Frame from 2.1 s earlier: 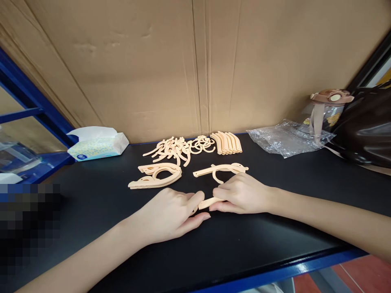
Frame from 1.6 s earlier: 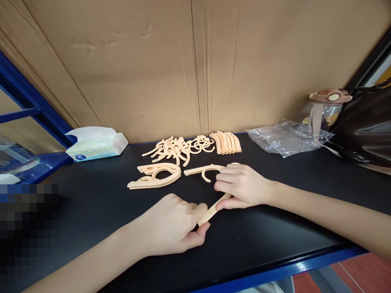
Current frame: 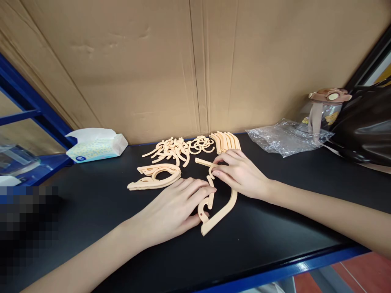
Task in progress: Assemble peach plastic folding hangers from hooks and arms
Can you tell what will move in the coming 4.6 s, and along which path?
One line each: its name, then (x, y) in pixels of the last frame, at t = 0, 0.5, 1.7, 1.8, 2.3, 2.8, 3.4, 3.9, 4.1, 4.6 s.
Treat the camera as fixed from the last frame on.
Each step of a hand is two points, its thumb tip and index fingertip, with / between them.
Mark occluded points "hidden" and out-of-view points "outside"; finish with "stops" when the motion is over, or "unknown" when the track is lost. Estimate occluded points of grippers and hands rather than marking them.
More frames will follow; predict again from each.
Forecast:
peach folding hanger with hook: (227, 195) (227, 199) (212, 189) (212, 189) (207, 209) (194, 202) (190, 200) (190, 200) (195, 203) (204, 198)
small peach hanger end clip: (205, 207) (212, 223) hidden hidden (201, 188) (202, 186) (201, 185) (201, 185) hidden hidden
small peach hanger end clip: (215, 165) (215, 165) (215, 165) (215, 165) (215, 165) (215, 165) (219, 167) (228, 188) (235, 183) (242, 179)
left hand: (205, 210)/(215, 194) (213, 231)/(225, 210) (199, 195)/(199, 195) (200, 196)/(199, 195) (199, 196)/(200, 188) (193, 190)/(201, 188) (191, 187)/(200, 185) (188, 187)/(197, 188) (196, 194)/(201, 194) (206, 211)/(212, 209)
right hand: (215, 173)/(212, 173) (213, 178)/(210, 178) (211, 184)/(214, 184) (212, 184)/(214, 184) (212, 193)/(218, 191) (211, 188)/(218, 189) (219, 168)/(220, 167) (221, 176)/(238, 183) (229, 169)/(248, 177) (237, 173)/(239, 179)

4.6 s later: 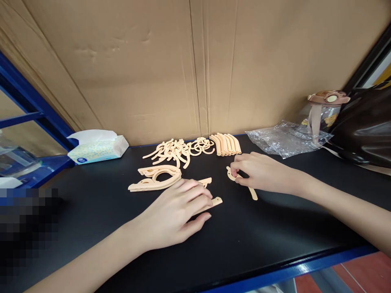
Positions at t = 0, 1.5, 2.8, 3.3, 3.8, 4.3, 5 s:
peach folding hanger with hook: (205, 199) (195, 191) (198, 193) (199, 194) (200, 197) (202, 199) (203, 200)
small peach hanger end clip: (242, 181) (219, 174) (221, 186) (218, 189) (219, 192) (220, 196) (223, 199)
left hand: (207, 212)/(213, 211) (204, 198)/(194, 200) (205, 199)/(213, 190) (205, 201)/(214, 193) (205, 205)/(216, 196) (207, 207)/(215, 202) (207, 208)/(210, 207)
right hand: (237, 175)/(239, 180) (223, 180)/(222, 185) (209, 197)/(226, 197) (210, 194)/(223, 200) (211, 198)/(225, 203) (213, 201)/(224, 201) (215, 202)/(225, 200)

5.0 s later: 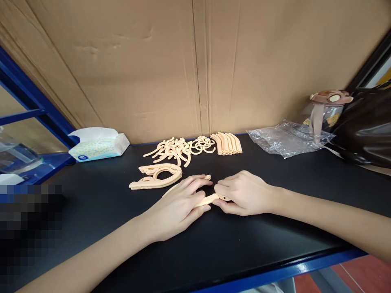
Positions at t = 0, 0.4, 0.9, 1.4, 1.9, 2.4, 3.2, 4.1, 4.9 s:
peach folding hanger with hook: (204, 199) (195, 201) (196, 195) (196, 199) (196, 202) (198, 209) (200, 200) (212, 193) (212, 195)
small peach hanger end clip: (224, 198) (226, 188) (213, 162) (214, 178) (219, 191) (222, 216) (214, 187) (217, 179) (201, 187)
left hand: (208, 206)/(211, 205) (196, 189)/(205, 196) (186, 181)/(192, 172) (189, 186)/(187, 185) (190, 184)/(185, 184) (187, 183)/(178, 189) (190, 186)/(180, 193) (190, 188)/(194, 181) (205, 210)/(207, 170)
right hand: (216, 201)/(226, 198) (226, 191)/(230, 193) (225, 168)/(217, 177) (231, 188)/(224, 189) (223, 218)/(223, 191) (229, 245)/(230, 219) (226, 193)/(213, 194) (222, 172)/(221, 176) (215, 169)/(218, 173)

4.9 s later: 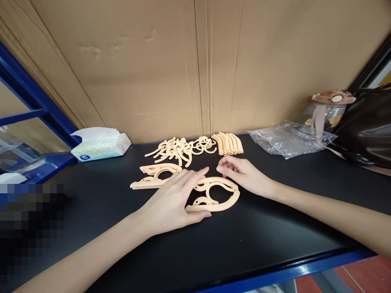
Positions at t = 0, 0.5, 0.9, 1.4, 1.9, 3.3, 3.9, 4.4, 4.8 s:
peach folding hanger with hook: (214, 195) (206, 176) (205, 176) (205, 178) (204, 186) (163, 172) stops
left hand: (206, 210)/(209, 170) (198, 193)/(200, 162) (197, 193)/(199, 162) (201, 196)/(203, 161) (203, 202)/(208, 165) (165, 185)/(172, 161) stops
right hand: (217, 169)/(219, 173) (216, 172)/(219, 177) (217, 173)/(220, 178) (216, 177)/(219, 182) (215, 189)/(217, 191) (215, 178)/(215, 190) stops

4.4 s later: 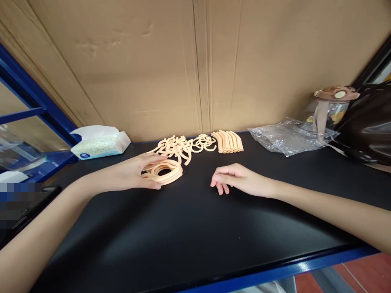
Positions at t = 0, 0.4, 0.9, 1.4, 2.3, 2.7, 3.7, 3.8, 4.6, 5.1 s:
peach folding hanger with hook: (162, 169) (163, 169) (163, 170) (163, 169) (161, 169) (160, 169) (155, 170) (149, 169) stops
left hand: (162, 184)/(170, 157) (162, 184)/(171, 157) (161, 184)/(169, 156) (161, 183)/(168, 155) (159, 184)/(164, 152) (156, 179)/(165, 153) (149, 183)/(157, 152) (153, 179)/(160, 148) (189, 187)/(206, 175) (195, 195)/(212, 187)
right hand: (214, 178)/(215, 189) (214, 178)/(215, 189) (214, 179)/(215, 189) (214, 178)/(215, 189) (213, 179)/(214, 190) (213, 179)/(214, 190) (221, 159)/(220, 171) (231, 144)/(231, 154) (241, 139)/(235, 138) (242, 139)/(240, 142)

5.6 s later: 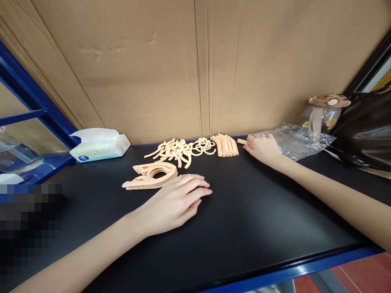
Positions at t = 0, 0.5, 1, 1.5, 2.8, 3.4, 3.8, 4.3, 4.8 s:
pair of curved peach hanger arms: (246, 143) (245, 147) (214, 189) (209, 183) (210, 180) (210, 177) (213, 176) (220, 173) (222, 171)
left hand: (199, 199)/(214, 195) (199, 197)/(211, 193) (200, 193)/(199, 191) (192, 189)/(191, 189) (196, 188)/(202, 183) (196, 185)/(199, 183) (193, 167)/(193, 166) (198, 144)/(197, 147) (200, 145)/(199, 147)
right hand: (248, 144)/(250, 145) (241, 145)/(243, 141) (215, 191)/(219, 191) (217, 191)/(216, 184) (216, 186)/(217, 180) (214, 183)/(219, 176) (216, 178)/(219, 174) (219, 177)/(221, 175) (220, 177)/(222, 175)

